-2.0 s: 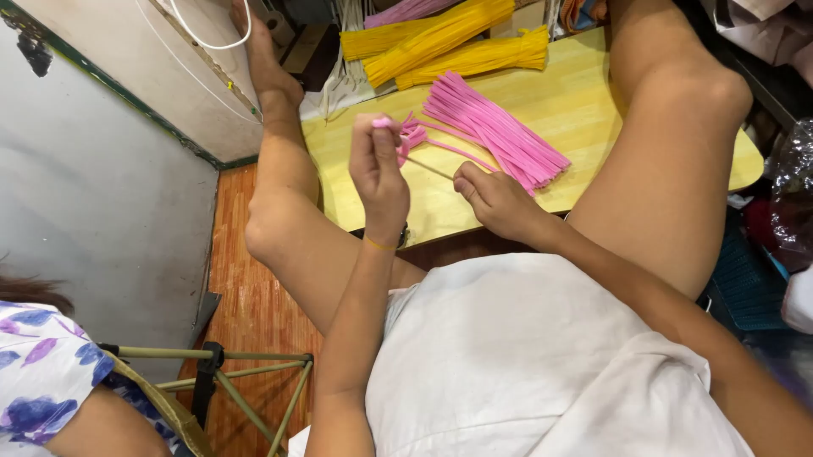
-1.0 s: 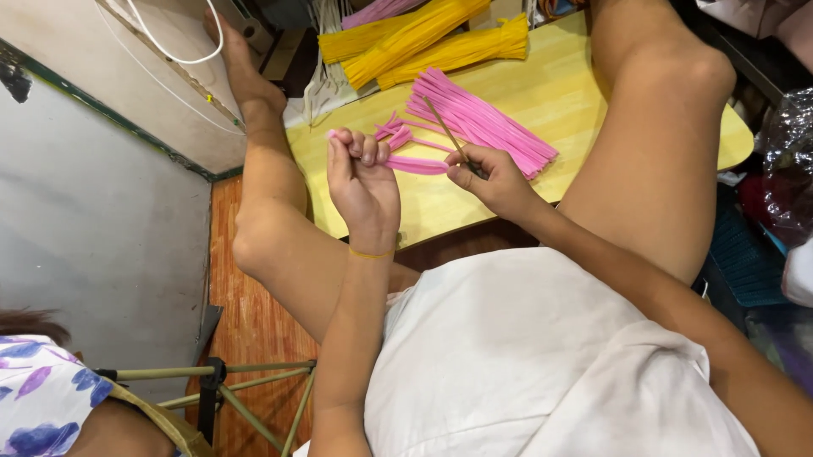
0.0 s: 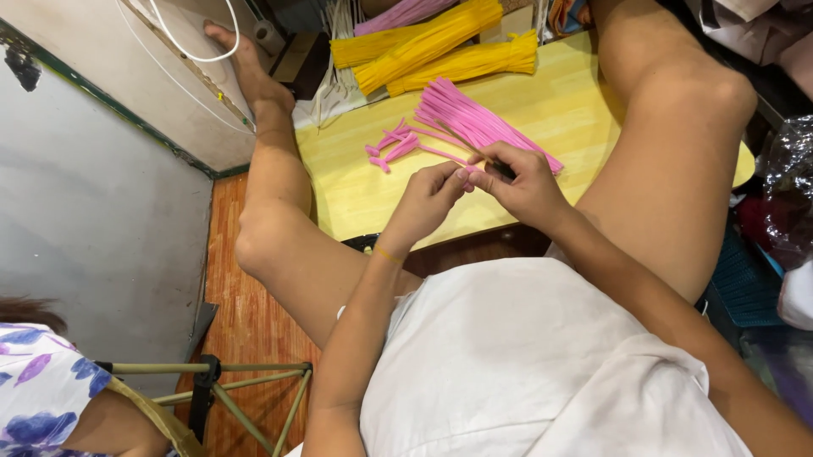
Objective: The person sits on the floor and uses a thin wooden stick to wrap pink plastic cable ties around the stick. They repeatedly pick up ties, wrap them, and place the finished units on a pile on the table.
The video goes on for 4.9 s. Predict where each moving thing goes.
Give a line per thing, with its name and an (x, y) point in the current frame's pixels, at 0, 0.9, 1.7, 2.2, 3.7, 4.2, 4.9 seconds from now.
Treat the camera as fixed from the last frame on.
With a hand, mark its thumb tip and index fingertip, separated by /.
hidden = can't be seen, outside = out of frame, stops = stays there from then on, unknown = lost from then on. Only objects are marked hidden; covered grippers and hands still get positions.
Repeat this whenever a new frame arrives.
thin wooden stick: (478, 151) (453, 190) (456, 183) (465, 197) (524, 120) (543, 103) (530, 131)
small folded bunch of pink pipe cleaners: (467, 176) (396, 165) (397, 150) (427, 152) (357, 168) (453, 179) (464, 192)
single pink pipe cleaner: (442, 154) (443, 155) (450, 157) (449, 172) (423, 154) (482, 234) (488, 229)
left hand: (463, 170)/(467, 192) (396, 149)/(407, 151) (389, 134)/(397, 128) (425, 145)/(424, 134) (347, 146)/(366, 143) (461, 178)/(458, 199) (458, 166)/(476, 185)
right hand: (469, 176)/(471, 165) (471, 171)/(485, 170) (461, 171)/(455, 147) (463, 174)/(467, 180) (497, 166)/(486, 148) (495, 143)/(493, 134) (494, 136)/(495, 138)

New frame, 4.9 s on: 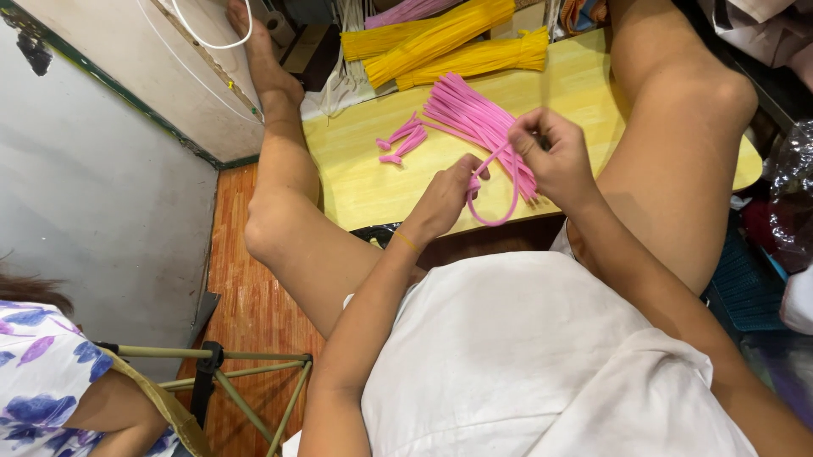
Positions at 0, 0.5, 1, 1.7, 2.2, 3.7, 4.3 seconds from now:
thin wooden stick: (544, 124) (671, 74) (653, 70) (477, 210) hidden hidden (466, 191)
small folded bunch of pink pipe cleaners: (474, 184) (493, 179) (487, 169) (468, 178) (478, 170) (466, 169) (465, 170)
single pink pipe cleaner: (498, 221) (542, 136) (536, 130) (537, 136) (532, 143) (535, 132) (474, 126)
left hand: (469, 158)/(486, 178) (491, 155)/(499, 187) (488, 165)/(484, 185) (467, 175)/(467, 191) (476, 175)/(468, 173) (473, 173)/(474, 166) (469, 175)/(469, 167)
right hand: (507, 129)/(507, 131) (607, 80)/(599, 96) (597, 82)/(591, 93) (476, 178)/(477, 173) (479, 164)/(485, 179) (485, 162)/(482, 157) (477, 168)/(471, 160)

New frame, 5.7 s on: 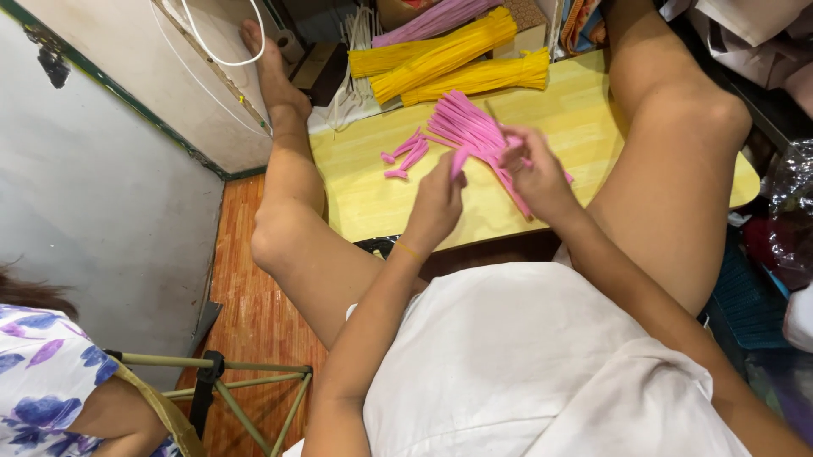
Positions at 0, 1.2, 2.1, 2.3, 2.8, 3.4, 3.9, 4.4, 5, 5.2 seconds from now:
thin wooden stick: (499, 127) (488, 150) (440, 137) (428, 130) (515, 219) (504, 227) (493, 224) (491, 213) (492, 194) (493, 209)
small folded bunch of pink pipe cleaners: (459, 160) (476, 169) (431, 154) (421, 152) (494, 223) (484, 234) (483, 223) (475, 213) (464, 203) (463, 213)
single pink pipe cleaner: (489, 154) (498, 171) (465, 165) (472, 154) (499, 177) (497, 187) (492, 197) (491, 201) (482, 200) (489, 200)
left hand: (458, 177)/(465, 154) (476, 165)/(484, 152) (431, 151)/(446, 149) (414, 147)/(432, 155) (499, 217)/(496, 232) (485, 223)/(483, 238) (480, 219)/(485, 225) (476, 214)/(484, 212) (465, 196)/(485, 188) (463, 208)/(481, 206)
right hand: (500, 150)/(499, 130) (471, 183)/(469, 180) (495, 167)/(487, 173) (520, 148)/(522, 154) (499, 125)/(499, 129) (506, 146)/(503, 150) (496, 165)/(496, 170) (497, 191)/(497, 195) (508, 202)/(497, 195) (499, 186)/(499, 186)

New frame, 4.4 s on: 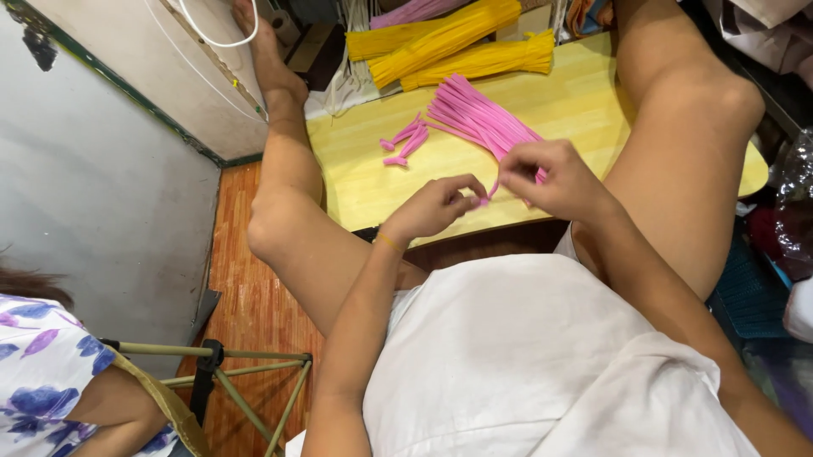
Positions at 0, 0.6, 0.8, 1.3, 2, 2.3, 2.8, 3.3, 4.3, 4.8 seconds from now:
thin wooden stick: (493, 201) (494, 181) (494, 197) (488, 174) (487, 188) (496, 143) (499, 168) (505, 149) (495, 153) (461, 147)
small folded bunch of pink pipe cleaners: (476, 201) (465, 191) (463, 201) (463, 189) (466, 194) (471, 166) (477, 206) (469, 178) (459, 179) (444, 137)
single pink pipe cleaner: (493, 189) (484, 187) (491, 188) (480, 177) (479, 190) (484, 154) (496, 176) (496, 158) (482, 166) (466, 151)
left hand: (478, 202)/(485, 200) (466, 184)/(487, 176) (464, 196)/(483, 194) (465, 179)/(485, 163) (469, 190)/(486, 185) (468, 161)/(483, 154) (499, 187)/(526, 212) (494, 177)/(490, 173) (478, 171)/(482, 172) (445, 144)/(453, 140)
right hand: (499, 178)/(499, 183) (510, 189)/(499, 183) (502, 173)/(502, 173) (496, 173)/(496, 178) (489, 177)/(502, 182) (499, 147)/(502, 152) (506, 155)/(498, 152) (515, 144)/(504, 139) (491, 159)/(482, 157) (479, 166)/(478, 159)

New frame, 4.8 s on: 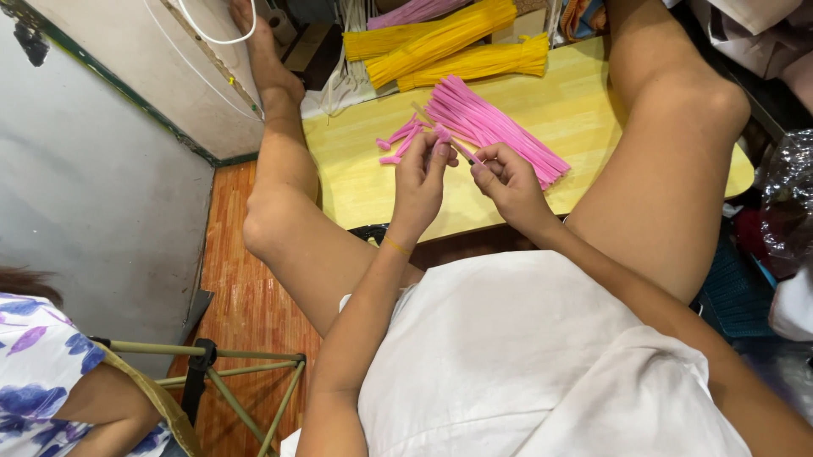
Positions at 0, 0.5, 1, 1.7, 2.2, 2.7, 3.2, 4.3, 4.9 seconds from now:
thin wooden stick: (457, 147) (439, 162) (472, 131) (446, 182) (463, 139) (441, 167) (441, 125) (486, 164) (472, 152)
small folded bunch of pink pipe cleaners: (441, 137) (402, 137) (403, 146) (445, 143) (480, 142) (456, 147) (438, 153) (481, 176) (470, 160)
single pink pipe cleaner: (462, 151) (435, 160) (434, 111) (445, 117) (528, 122) (492, 126) (469, 140) (481, 135) (478, 180)
left hand: (442, 143)/(450, 140) (408, 133)/(411, 139) (383, 121)/(390, 121) (434, 136)/(426, 131) (474, 152)/(475, 139) (443, 139)/(448, 133) (434, 143)/(433, 144) (468, 169)/(482, 166) (456, 159)/(473, 150)
right hand: (475, 165)/(473, 159) (460, 176)/(460, 172) (487, 157)/(478, 158) (459, 192)/(449, 182) (476, 164)/(468, 159) (518, 134)/(526, 94) (507, 153)/(514, 159) (482, 105)/(481, 111) (495, 207)/(496, 209)

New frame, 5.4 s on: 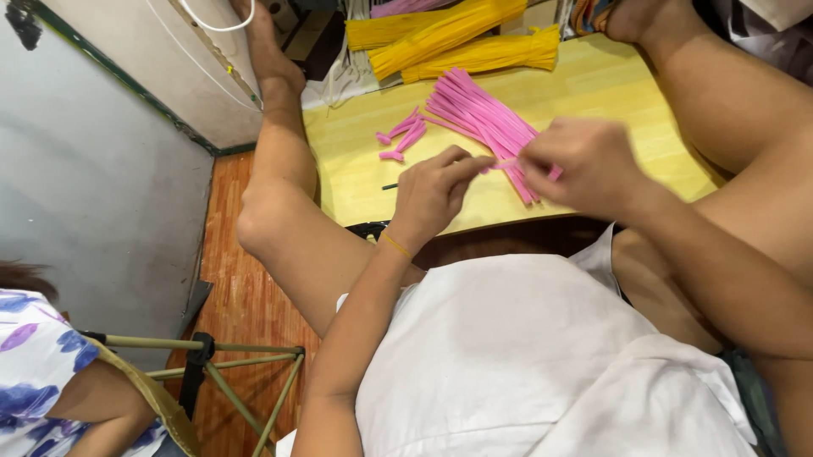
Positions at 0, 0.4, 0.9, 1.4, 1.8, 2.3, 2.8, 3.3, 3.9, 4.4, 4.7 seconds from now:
thin wooden stick: (490, 166) (491, 148) (500, 147) (525, 185) (524, 145) (536, 160) (520, 145) (519, 146) (511, 141) (478, 132) (480, 137)
small folded bunch of pink pipe cleaners: hidden hidden hidden (532, 188) (490, 203) (486, 217) (495, 180) (487, 181) (482, 191) (468, 129) (470, 132)
single pink pipe cleaner: (509, 164) (507, 152) (509, 149) (545, 180) (519, 150) (529, 165) (512, 153) (516, 147) (501, 148) (485, 132) (480, 138)
left hand: (471, 173)/(491, 165) (470, 163)/(494, 149) (478, 163)/(500, 141) (517, 186)/(523, 134) (506, 162)/(499, 115) (517, 181)/(517, 138) (499, 170)/(490, 128) (491, 161)/(498, 155) (489, 165)/(500, 150) (462, 140)/(463, 135) (466, 145)/(467, 140)
right hand: (519, 163)/(537, 174) (514, 159)/(535, 176) (515, 149)/(519, 159) (552, 166)/(549, 179) (534, 148)/(538, 162) (545, 165)/(539, 175) (521, 147)/(518, 154) (531, 138)/(530, 148) (513, 139)/(503, 132) (496, 134)/(496, 121) (483, 152)/(482, 138)

